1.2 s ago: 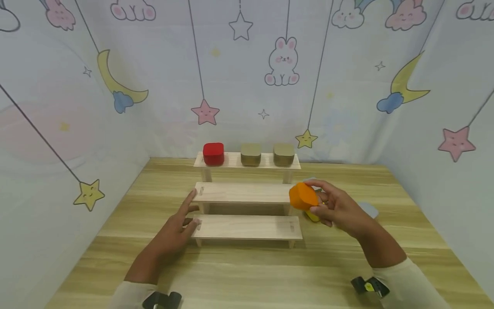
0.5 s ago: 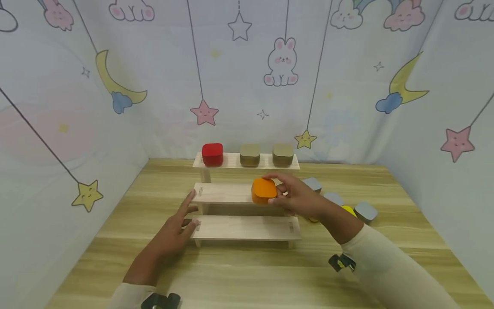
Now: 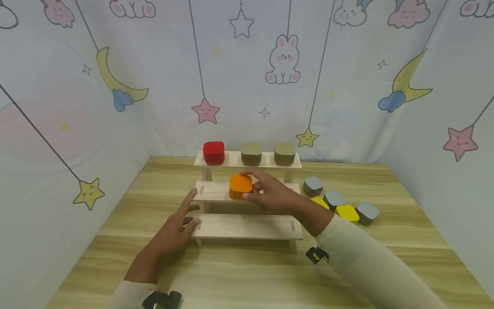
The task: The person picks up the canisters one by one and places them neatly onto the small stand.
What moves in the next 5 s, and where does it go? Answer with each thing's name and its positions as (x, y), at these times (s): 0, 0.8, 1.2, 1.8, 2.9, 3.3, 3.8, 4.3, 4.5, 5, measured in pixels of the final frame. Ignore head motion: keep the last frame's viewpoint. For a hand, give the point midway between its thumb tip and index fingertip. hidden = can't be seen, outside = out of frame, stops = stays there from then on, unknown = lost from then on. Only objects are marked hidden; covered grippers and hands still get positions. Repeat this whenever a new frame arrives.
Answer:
orange canister: (241, 186) (218, 183) (213, 184) stops
right hand: (237, 185) (215, 182) (210, 183) (209, 184) (219, 184) (239, 194) (268, 205) (291, 206) (299, 202) (312, 197)

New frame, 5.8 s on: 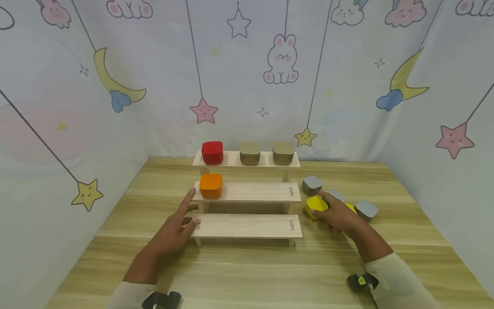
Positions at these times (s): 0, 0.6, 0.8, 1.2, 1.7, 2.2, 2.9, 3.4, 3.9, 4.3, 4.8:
yellow canister: (316, 207) (316, 206) (316, 206) (316, 207) (316, 204) (318, 200) (315, 183) (286, 186) (265, 185) (254, 186) (249, 185)
right hand: (308, 200) (307, 202) (307, 203) (307, 204) (309, 201) (310, 196) (308, 181) (280, 184) (260, 184) (248, 183) (244, 182)

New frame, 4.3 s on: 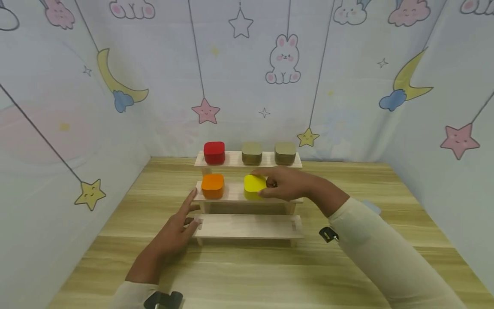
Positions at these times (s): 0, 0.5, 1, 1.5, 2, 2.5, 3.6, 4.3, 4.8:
right hand: (250, 184) (246, 182) (245, 184) (246, 184) (246, 184) (256, 188) (304, 201) (331, 205) (341, 209)

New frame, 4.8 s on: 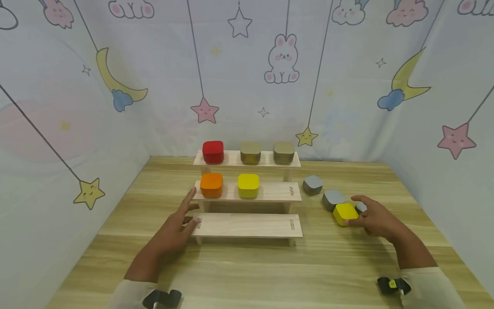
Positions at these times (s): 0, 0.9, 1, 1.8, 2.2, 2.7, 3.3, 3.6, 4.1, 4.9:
yellow canister: (346, 214) (346, 214) (346, 214) (346, 215) (341, 209) (334, 203) (323, 191) (312, 187) (296, 185) (285, 186)
right hand: (340, 208) (337, 211) (338, 212) (338, 213) (334, 208) (329, 201) (317, 191) (307, 187) (291, 185) (279, 187)

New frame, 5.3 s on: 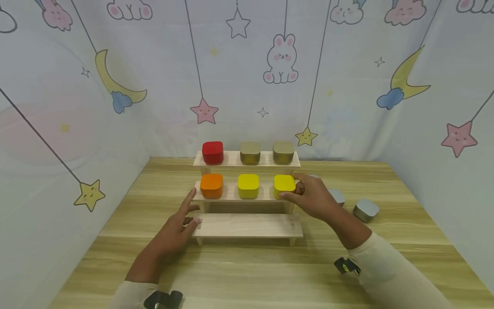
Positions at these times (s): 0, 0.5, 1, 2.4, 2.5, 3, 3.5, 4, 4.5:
right hand: (279, 185) (280, 184) (288, 187) (344, 194) (347, 194) (359, 199) (359, 204) (358, 208) (358, 208)

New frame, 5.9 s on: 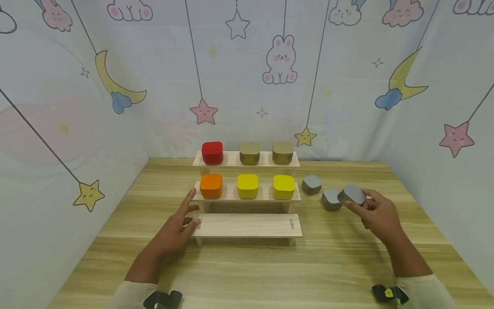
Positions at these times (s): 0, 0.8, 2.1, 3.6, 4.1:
gray canister: (352, 196) (330, 195) (260, 210) (211, 219) (209, 220)
right hand: (345, 194) (324, 195) (253, 211) (206, 221) (205, 222)

